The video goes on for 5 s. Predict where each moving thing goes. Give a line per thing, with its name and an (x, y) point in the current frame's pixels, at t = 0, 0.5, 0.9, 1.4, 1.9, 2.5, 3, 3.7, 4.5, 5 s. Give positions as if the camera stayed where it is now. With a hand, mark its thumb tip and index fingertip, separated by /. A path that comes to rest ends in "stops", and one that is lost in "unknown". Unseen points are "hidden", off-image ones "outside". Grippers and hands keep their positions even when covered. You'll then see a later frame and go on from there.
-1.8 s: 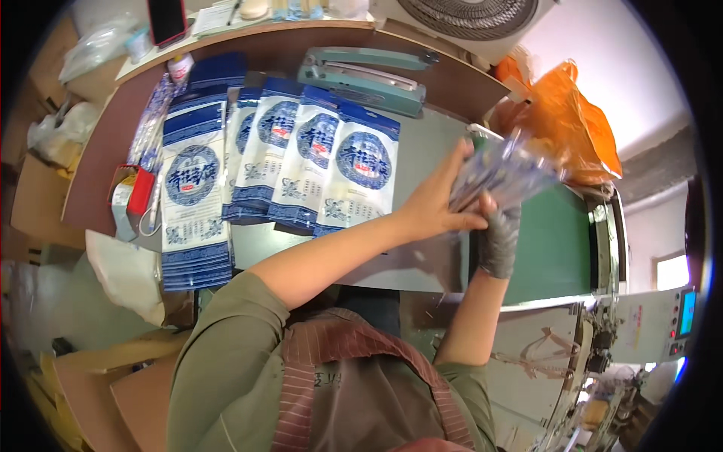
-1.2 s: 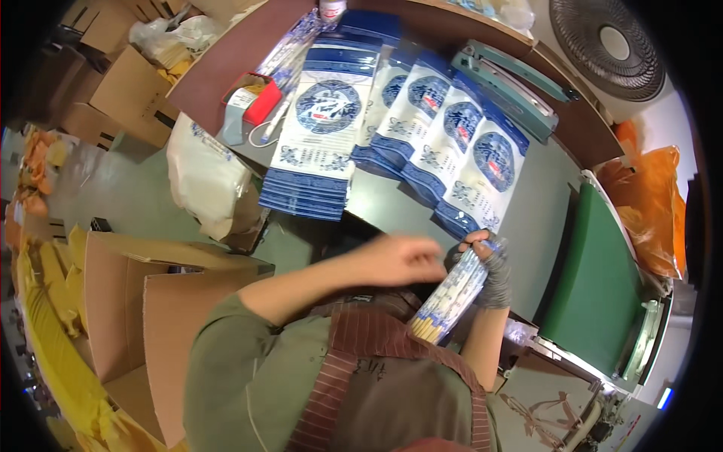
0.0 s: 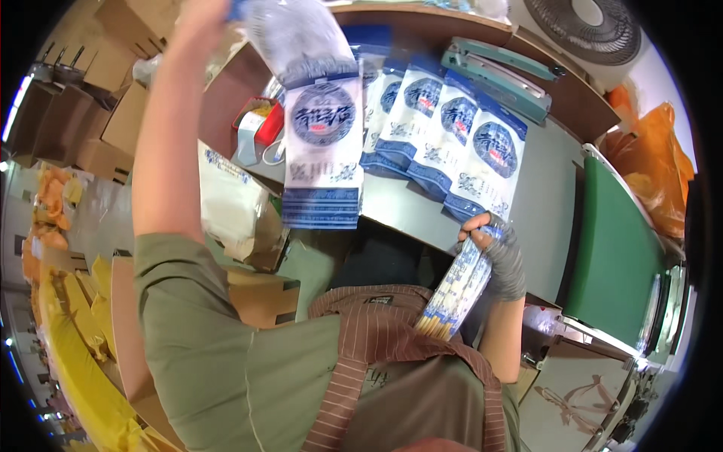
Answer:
bundle of wrapped chopsticks: (458, 287) (490, 310) (507, 329) (482, 301) (483, 291) hidden hidden hidden hidden hidden
blue and white printed pouch: (296, 40) (506, 41) (522, 213) (521, 201) (520, 240) (587, 176) (536, 124) (508, 168) (486, 238) (171, 312)
blue and white printed pouch: (489, 162) (489, 162) (489, 162) (489, 162) (489, 162) (489, 162) (489, 162) (489, 162) (456, 265) (181, 326)
left hand: outside (509, 84)/(506, 80) (504, 254)/(517, 247) (504, 246)/(510, 241) (491, 303)/(511, 296) (640, 127)/(623, 107) (522, 146)/(531, 141) (478, 189)/(481, 183) (460, 329)/(462, 237) (130, 318)/(135, 296)
right hand: (477, 234)/(471, 228) (519, 268)/(514, 259) (539, 296)/(535, 288) (504, 258)/(503, 254) (491, 306)/(508, 300) (633, 135)/(625, 127) (558, 189)/(562, 162) (528, 225)/(525, 207) (506, 226)/(472, 222) (170, 307)/(164, 284)

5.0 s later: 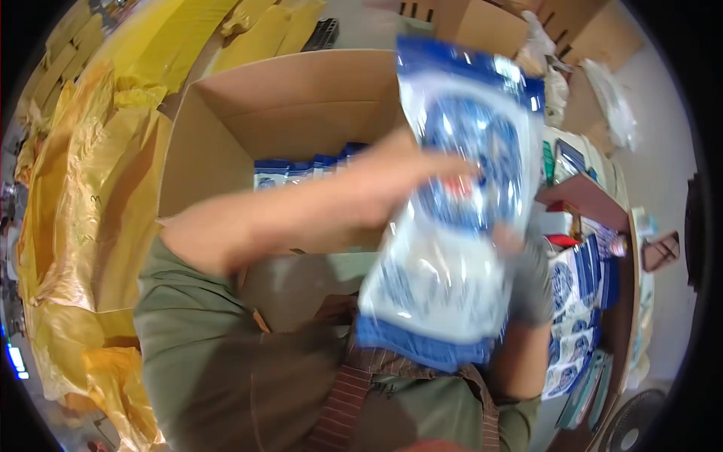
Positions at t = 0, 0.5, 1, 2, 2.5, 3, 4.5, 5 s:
blue and white printed pouch: (454, 209) (308, 179) (326, 202) hidden hidden hidden hidden hidden
blue and white printed pouch: (441, 226) (305, 188) (321, 208) hidden hidden hidden hidden hidden
stack of empty printed pouches: (571, 277) (571, 277) (571, 277) (571, 277) (571, 277) (571, 277) (574, 301) (584, 298)
bundle of wrapped chopsticks: hidden hidden hidden outside (505, 443) (514, 435) (488, 430) (481, 445)
left hand: (477, 175)/(480, 163) (312, 168)/(314, 171) (333, 166)/(323, 162) (492, 443)/(515, 438) (503, 429)/(529, 413) (537, 423)/(526, 423) (514, 285)/(531, 302) (549, 293)/(557, 283)
right hand: (492, 241)/(493, 206) (423, 222)/(440, 219) (444, 255)/(457, 232) (469, 436)/(480, 448) outside (528, 416)/(522, 420) (506, 416)/(503, 410) (495, 434)/(492, 430)

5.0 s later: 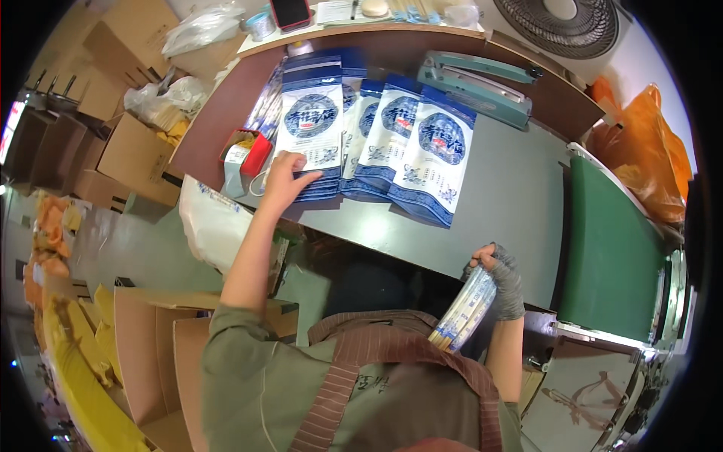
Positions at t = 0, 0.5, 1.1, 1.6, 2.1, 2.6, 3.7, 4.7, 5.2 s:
bundle of wrapped chopsticks: (465, 307) (457, 292) (450, 277) (476, 314) (502, 326) (490, 336) (476, 333) (460, 302) (461, 303)
blue and white printed pouch: (311, 127) (311, 135) (302, 32) (498, 138) (486, 196) (488, 194) (486, 220) (488, 199) (496, 203)
left hand: (314, 173)/(305, 161) (316, 96)/(305, 76) outside (538, 102)/(541, 103) (500, 205)/(502, 188) (455, 247)/(473, 240) (468, 267)/(467, 262) (466, 241)/(470, 236) (466, 249)/(476, 238)
right hand: (484, 256)/(478, 256) (468, 244)/(465, 245) (459, 231)/(456, 234) (498, 272)/(494, 271) (525, 288)/(519, 287) (519, 297)/(513, 295) (494, 293)/(488, 288) (473, 253)/(470, 252) (473, 256)/(469, 255)

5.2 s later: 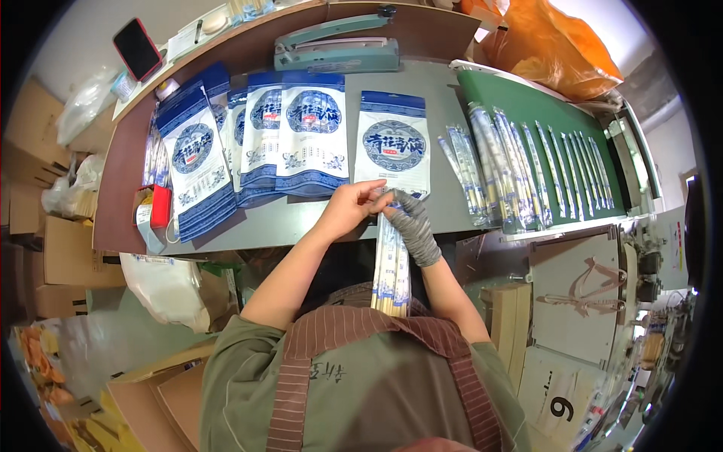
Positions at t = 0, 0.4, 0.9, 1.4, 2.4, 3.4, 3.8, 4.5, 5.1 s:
stack of empty printed pouches: (198, 164) (198, 164) (198, 164) (198, 164) (198, 164) (195, 163) (208, 156) (222, 155) (189, 174)
blue and white printed pouch: (393, 149) (393, 167) (387, 146) (390, 196) (323, 143) stops
bundle of wrapped chopsticks: (491, 169) (491, 169) (491, 169) (491, 169) (491, 169) (491, 169) (491, 169) (491, 169) (467, 167)
left hand: (380, 206)/(386, 191) (397, 238)/(402, 223) (384, 210)/(396, 192) (340, 242)/(346, 228) (211, 185)/(204, 177) (177, 126)/(185, 135) (183, 133)/(189, 131) (184, 133)/(174, 130) (453, 148)/(434, 146)
right hand: (383, 210)/(379, 210) (387, 246)/(391, 232) (410, 201)/(417, 179) (431, 253)/(426, 228) (361, 168)/(367, 160) (177, 88)/(182, 89) (201, 225)/(205, 220) (569, 23)/(583, 17) (451, 169)/(471, 149)

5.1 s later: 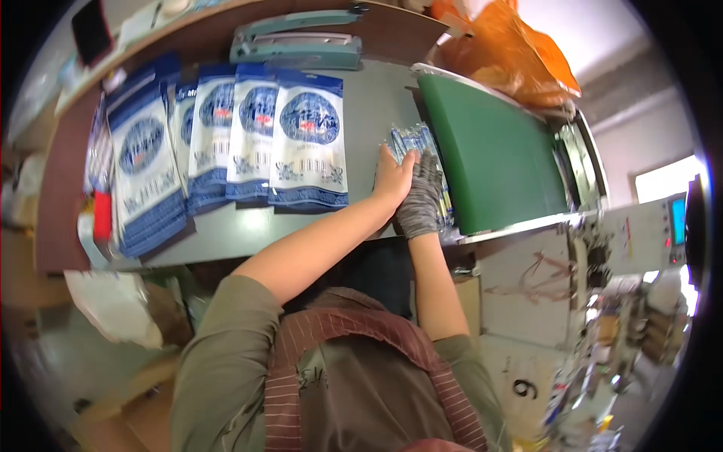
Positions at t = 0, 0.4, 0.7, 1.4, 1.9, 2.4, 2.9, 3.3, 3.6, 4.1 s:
bundle of wrapped chopsticks: (424, 169) (385, 179) (392, 179) (405, 216) (323, 264) (310, 264) (329, 267) (332, 272) (338, 280) (350, 291)
blue and white printed pouch: hidden hidden hidden (128, 173) (133, 170) (136, 159) (133, 181) (140, 205) (135, 197) (204, 197)
left hand: (410, 151)/(388, 147) (407, 141)/(372, 126) (407, 131)/(373, 134) (412, 257)/(413, 217) (156, 198)/(145, 198) (157, 190)/(151, 187) (171, 244)/(165, 222) (170, 281)/(169, 262) (160, 248)/(154, 241) (258, 236)/(260, 220)
right hand: (404, 171)/(426, 151) (422, 155)/(435, 151) (409, 148)/(398, 149) (424, 176)/(463, 123) (319, 205)/(314, 203) (303, 206)/(301, 203) (328, 207)/(326, 203) (333, 213)/(328, 210) (339, 221)/(333, 217) (345, 235)/(340, 229)

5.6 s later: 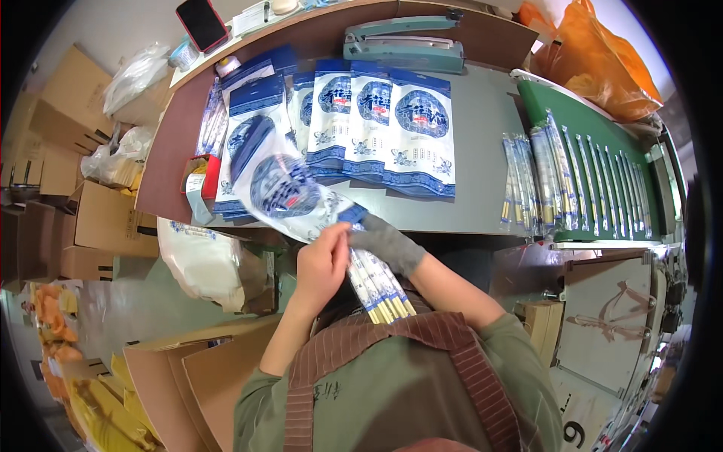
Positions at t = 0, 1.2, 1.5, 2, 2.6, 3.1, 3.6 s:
blue and white printed pouch: (420, 133) (420, 133) (420, 133) (420, 133) (407, 126) (388, 252) (163, 382)
blue and white printed pouch: (294, 192) (388, 204) (358, 160) (453, 122) (443, 143) (410, 228) (152, 381)
left hand: (342, 243)/(344, 231) (347, 201)/(332, 193) (368, 17)/(364, 20) (402, 162)/(419, 135) (402, 174)/(417, 156) (332, 251)/(340, 216) (150, 392)/(150, 376)
right hand: (345, 244)/(340, 229) (433, 152)/(416, 150) (479, 120)/(466, 79) (476, 180)/(473, 169) (491, 182)/(463, 177) (425, 206)/(401, 198) (184, 368)/(162, 343)

